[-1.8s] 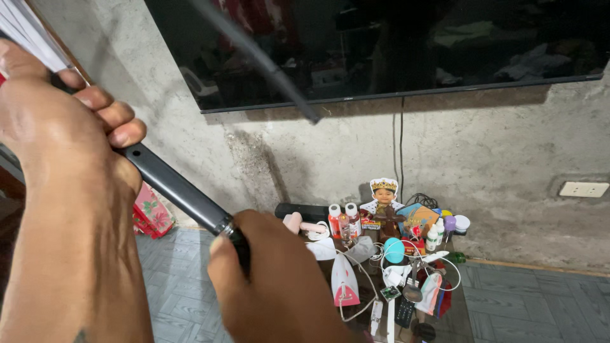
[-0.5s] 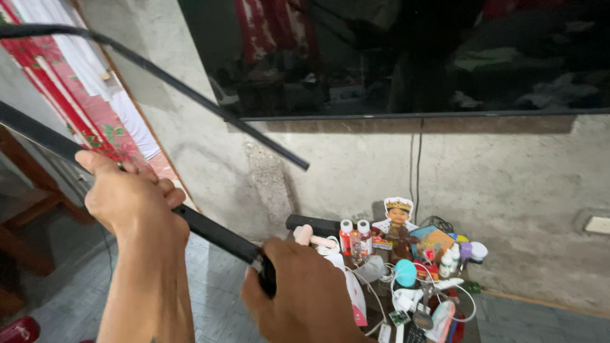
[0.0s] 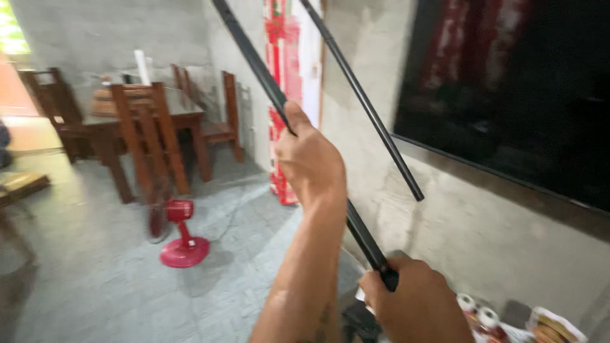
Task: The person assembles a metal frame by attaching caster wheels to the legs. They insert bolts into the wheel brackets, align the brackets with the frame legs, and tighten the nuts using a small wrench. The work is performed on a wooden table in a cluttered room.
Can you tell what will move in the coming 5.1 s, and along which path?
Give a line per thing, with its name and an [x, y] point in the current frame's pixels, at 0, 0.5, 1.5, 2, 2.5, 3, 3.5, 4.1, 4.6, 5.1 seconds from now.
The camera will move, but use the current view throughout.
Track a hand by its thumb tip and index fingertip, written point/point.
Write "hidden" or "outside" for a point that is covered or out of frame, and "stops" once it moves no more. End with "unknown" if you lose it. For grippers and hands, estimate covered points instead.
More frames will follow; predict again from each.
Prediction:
black bent metal tube frame: [262, 71] [232, 62] [283, 94] [281, 81] [282, 78] [262, 81] [271, 98] [329, 126] [305, 105] [306, 102]
black caster wheel: [390, 279] hidden hidden hidden hidden [346, 300] [379, 279] [436, 267] [381, 211] [370, 194]
left hand: [290, 105]/[314, 137] [243, 99]/[269, 130] [294, 125]/[313, 162] [289, 116]/[310, 148] [282, 106]/[303, 137] [267, 104]/[289, 142] [273, 109]/[301, 140] [318, 114]/[336, 129] [298, 106]/[311, 109] [303, 102]/[317, 107]
right hand: [368, 272]/[377, 287] [298, 291]/[330, 302] [337, 325]/[344, 325] [340, 326]/[336, 312] [316, 310]/[339, 329] [348, 264]/[336, 281] [372, 278]/[379, 260] [441, 264]/[429, 257] [392, 205]/[386, 211] [380, 189]/[367, 198]

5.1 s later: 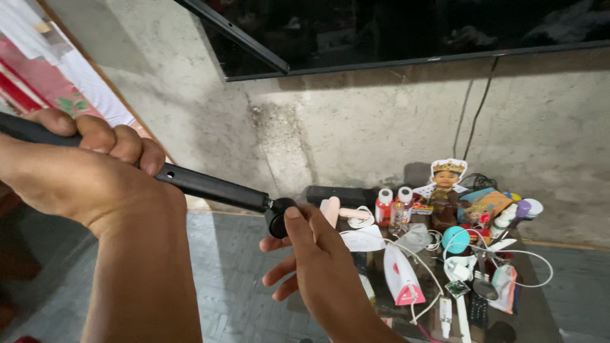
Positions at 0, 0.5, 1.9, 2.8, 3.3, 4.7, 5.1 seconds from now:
black bent metal tube frame: [19, 129] [40, 95] outside hidden hidden hidden hidden
black caster wheel: [280, 217] [284, 202] [249, 246] outside outside hidden hidden
left hand: [14, 133]/[62, 125] [58, 131]/[77, 107] outside unknown
right hand: [292, 206]/[277, 221] [296, 191]/[283, 202] [226, 245]/[228, 247] outside outside unknown

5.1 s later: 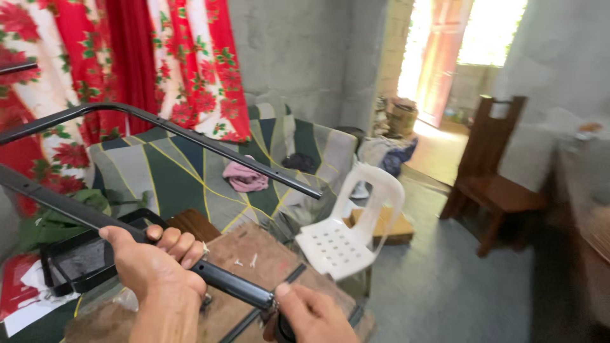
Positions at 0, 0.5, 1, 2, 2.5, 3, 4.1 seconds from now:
black bent metal tube frame: [67, 205] [183, 159] [282, 160] [249, 173] [259, 189] [269, 225] [252, 267]
black caster wheel: [282, 326] [296, 224] [321, 217] [295, 246] hidden hidden [267, 262]
left hand: [92, 230]/[153, 237] [152, 195]/[192, 195] [203, 226]/[232, 213] [194, 248]/[217, 236] [239, 250]/[252, 239] [252, 282]/[266, 265] [260, 278]/[241, 272]
right hand: [277, 284]/[269, 311] [290, 210]/[290, 224] [309, 201]/[313, 212] [280, 239]/[287, 250] [276, 252]/[275, 256] [239, 203]/[246, 216] [183, 253]/[186, 253]

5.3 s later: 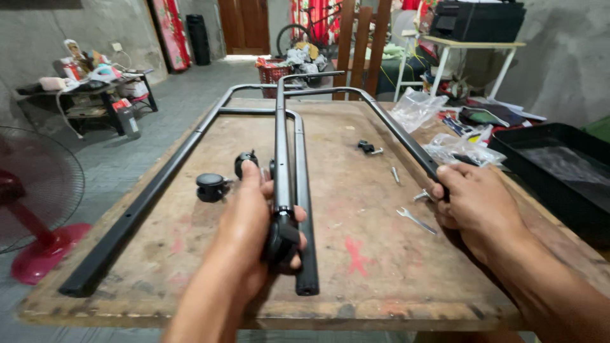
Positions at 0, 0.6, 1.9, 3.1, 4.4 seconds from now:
black bent metal tube frame: [282, 133] [279, 136] [303, 134] [297, 129] [290, 134]
black caster wheel: [282, 240] [280, 248] [328, 234] stops
black caster wheel: [212, 187] [212, 187] [436, 189] [527, 201] [504, 223]
left hand: [254, 166]/[289, 187] [281, 179]/[286, 208] [464, 177]/[413, 182] [448, 193]/[424, 194] [417, 132]/[450, 151]
right hand: [438, 171]/[437, 184] [435, 189]/[438, 195] [487, 200]/[468, 197] [535, 183]/[514, 188] [509, 196]/[482, 207]

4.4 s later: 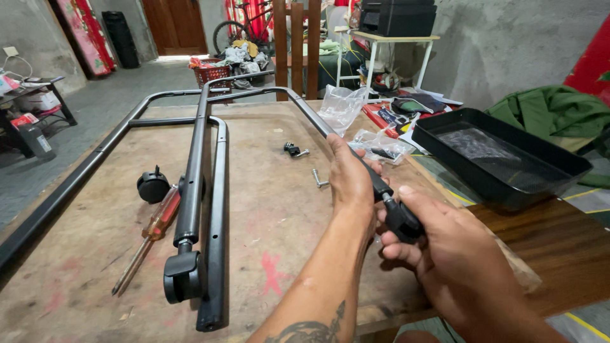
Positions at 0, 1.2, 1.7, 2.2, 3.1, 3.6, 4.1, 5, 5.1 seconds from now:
black bent metal tube frame: [197, 148] [210, 150] [210, 146] [215, 151] stops
black caster wheel: [402, 222] [438, 195] [439, 196] [434, 200] [435, 207] [448, 212] [459, 209] stops
left hand: [330, 134]/[365, 150] [405, 185]/[392, 156] [401, 183]/[384, 155] [398, 166]/[401, 157] [410, 169]/[405, 157] [408, 167]/[410, 163] [412, 169]/[411, 165] [421, 199]/[404, 168] [417, 194]/[405, 170]
right hand: [410, 192]/[390, 204] [450, 169]/[426, 197] [414, 193]/[435, 172] [415, 191]/[437, 181] [434, 184]/[438, 185] [445, 183]/[436, 189] [448, 183]/[430, 191] [458, 190]/[440, 191] [457, 187]/[437, 188]

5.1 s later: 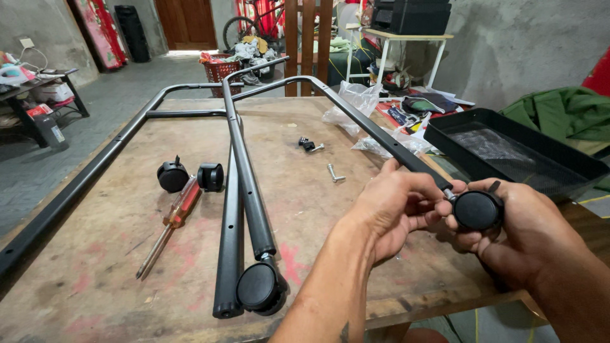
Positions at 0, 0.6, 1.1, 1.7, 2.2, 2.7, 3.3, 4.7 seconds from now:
black caster wheel: [478, 211] [477, 210] [485, 207] [485, 201] [486, 201] [479, 192] [471, 194] [473, 201]
left hand: [437, 191]/[424, 167] [434, 195]/[426, 167] [448, 192]/[427, 163] [430, 167]/[418, 162] [444, 190]/[395, 162] [444, 185]/[415, 154] [430, 161]/[427, 162] [422, 156]/[429, 153]
right hand: [475, 186]/[454, 187] [480, 187]/[461, 190] [505, 162]/[465, 192] [527, 159]/[468, 187] [511, 179]/[468, 189] [518, 156]/[460, 183] [446, 197]/[462, 172] [468, 171]/[455, 184]

